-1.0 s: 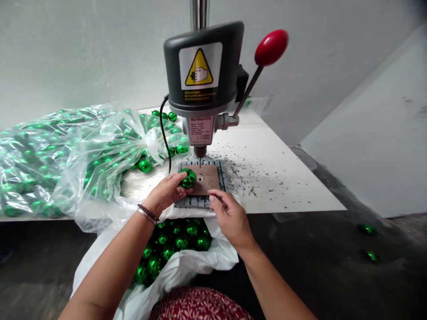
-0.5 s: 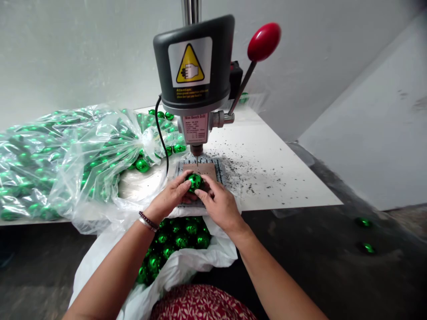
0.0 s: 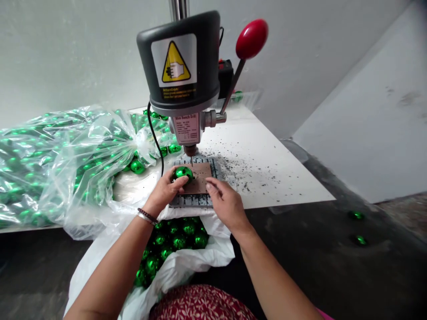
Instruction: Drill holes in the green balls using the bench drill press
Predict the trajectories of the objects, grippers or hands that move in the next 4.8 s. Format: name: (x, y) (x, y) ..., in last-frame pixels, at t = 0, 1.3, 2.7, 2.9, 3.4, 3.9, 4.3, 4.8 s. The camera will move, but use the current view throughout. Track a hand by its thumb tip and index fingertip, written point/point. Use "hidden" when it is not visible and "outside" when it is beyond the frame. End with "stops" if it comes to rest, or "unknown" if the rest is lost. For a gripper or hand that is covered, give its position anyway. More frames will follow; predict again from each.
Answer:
shiny green ball: (183, 175) (192, 173) (193, 172) stops
drill press lever with red knob: (252, 39) (252, 39) (252, 39) (252, 39) (252, 39) (242, 55) (263, 94) (260, 123)
left hand: (189, 178)/(187, 171) (197, 178)/(192, 166) (198, 180)/(192, 162) (199, 180)/(192, 162) (199, 182)/(194, 163) stops
right hand: (208, 185)/(203, 179) (201, 175)/(193, 170) (203, 176)/(193, 168) (206, 177)/(197, 168) (271, 79)/(266, 78) (227, 23)/(234, 59) (244, 87)/(248, 98) (239, 116)/(247, 121)

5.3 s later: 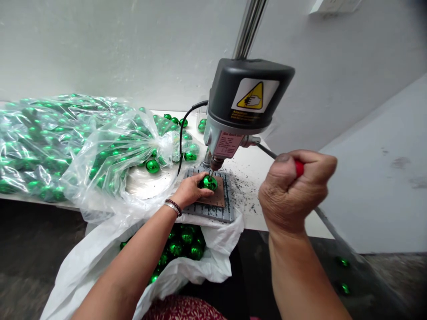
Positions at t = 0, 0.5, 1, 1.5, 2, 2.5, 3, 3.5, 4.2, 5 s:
shiny green ball: (209, 183) (209, 184) (185, 213) (156, 244) (164, 258) (164, 278) (162, 272) (155, 262) (158, 269) hidden
drill press lever with red knob: (297, 168) (305, 153) (315, 92) (301, 91) stops
left hand: (212, 194)/(209, 174) (213, 193)/(209, 176) (188, 227)/(189, 198) (144, 249)/(159, 217) (163, 282)/(164, 234) (162, 296)/(165, 246) (156, 284)/(162, 241) (137, 270)/(152, 245) (140, 274)/(151, 245) (144, 221)/(149, 220)
right hand: (282, 157)/(284, 159) (290, 143)/(288, 146) (301, 84)/(293, 92) (241, 178)/(240, 167) (169, 273)/(172, 235) (167, 299)/(162, 252) (160, 293)/(168, 237) (165, 271)/(163, 241) (168, 288)/(167, 249) (178, 245)/(176, 244)

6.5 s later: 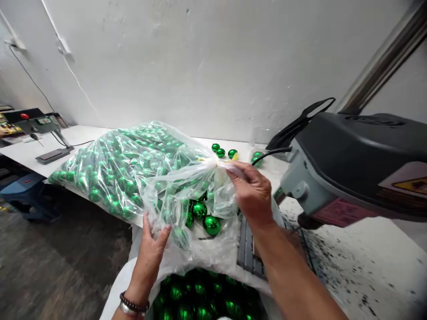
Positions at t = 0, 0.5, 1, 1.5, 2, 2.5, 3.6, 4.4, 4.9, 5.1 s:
shiny green ball: (212, 225) (212, 225) (208, 227) (278, 295) (278, 238) (292, 244) (285, 241) stops
left hand: (167, 221)/(147, 209) (191, 224)/(195, 213) (209, 240)/(209, 212) (285, 310)/(272, 273) (285, 236)/(270, 229) (296, 252)/(281, 232) (293, 255)/(277, 227) (292, 256)/(282, 233) (293, 256)/(282, 232) (293, 256)/(279, 229)
right hand: (226, 170)/(222, 167) (218, 184)/(215, 174) (218, 224)/(216, 209) (262, 309)/(259, 267) (361, 302)/(332, 284) (366, 311)/(337, 295) unknown

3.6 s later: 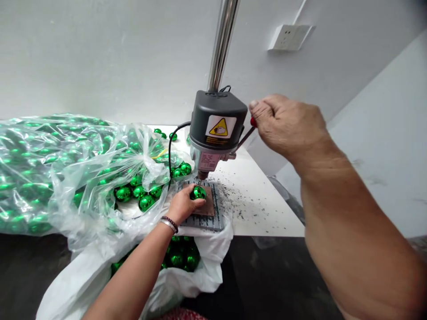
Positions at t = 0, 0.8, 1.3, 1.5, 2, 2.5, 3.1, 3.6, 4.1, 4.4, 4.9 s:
shiny green ball: (198, 194) (198, 195) (198, 195) (199, 195) (198, 196) (179, 225) hidden hidden hidden hidden hidden
shiny green ball: (146, 203) (146, 203) (146, 203) (146, 203) (146, 203) (146, 203) (146, 203) (151, 201) (157, 209) (180, 204) (188, 199)
drill press lever with red knob: hidden (271, 163) (265, 177) (263, 182) (273, 149) (273, 123) (275, 124) (277, 123) (273, 125) (272, 124) (269, 122)
left hand: (203, 201)/(197, 186) (203, 202)/(200, 189) (204, 202)/(199, 189) (204, 202)/(198, 187) (203, 202)/(199, 190) (182, 225)/(184, 219) (162, 247)/(160, 232) (152, 206)/(148, 193) (152, 202)/(161, 198) (182, 201)/(179, 192) unknown

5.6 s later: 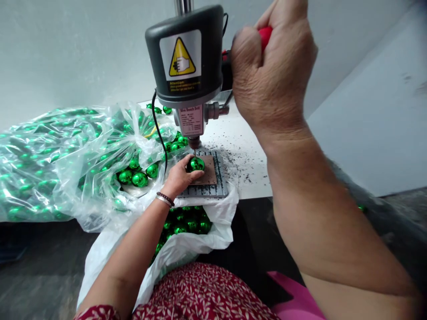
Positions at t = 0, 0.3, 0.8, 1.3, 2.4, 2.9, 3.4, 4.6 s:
shiny green ball: (196, 165) (197, 165) (198, 165) (197, 166) (187, 179) (163, 211) hidden hidden
shiny green ball: (140, 180) (140, 180) (140, 180) (140, 180) (140, 180) (140, 180) (140, 180) (182, 168)
drill press lever with red knob: (264, 37) (265, 42) (263, 99) (255, 129) (264, 43) (262, 42) (263, 43) (263, 38)
left hand: (203, 172)/(196, 157) (204, 170)/(199, 159) (204, 172)/(197, 158) (203, 172)/(199, 161) (194, 188)/(189, 173) (157, 206)/(162, 212) (152, 207)/(155, 197) (189, 170)/(185, 166)
right hand: (244, 36)/(255, 34) (240, 39)/(262, 40) (242, 90)/(249, 97) (236, 119)/(242, 124) (240, 36)/(246, 47) (248, 39)/(247, 49) (249, 43)/(254, 47) (241, 35)/(257, 38)

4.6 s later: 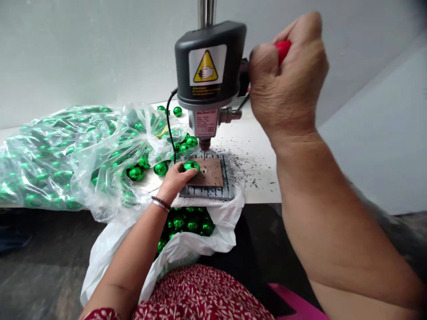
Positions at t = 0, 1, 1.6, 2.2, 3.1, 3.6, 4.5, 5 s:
shiny green ball: (191, 168) (202, 165) (203, 165) (205, 167) (206, 167) (206, 167) (204, 167) (179, 197)
drill press lever with red knob: (282, 51) (282, 51) (281, 48) (283, 77) (278, 117) (274, 128) (284, 76) (284, 65)
left hand: (198, 170)/(193, 167) (207, 171)/(201, 158) (209, 172)/(202, 159) (211, 175)/(204, 160) (211, 176)/(204, 159) (211, 176)/(203, 159) (210, 176)/(206, 163) (183, 201)/(185, 188)
right hand: (261, 47)/(277, 51) (268, 44)/(281, 46) (273, 43)/(266, 42) (264, 71)/(274, 74) (261, 110)/(261, 114) (257, 122)/(261, 123) (262, 77)/(263, 89) (265, 66)/(275, 66)

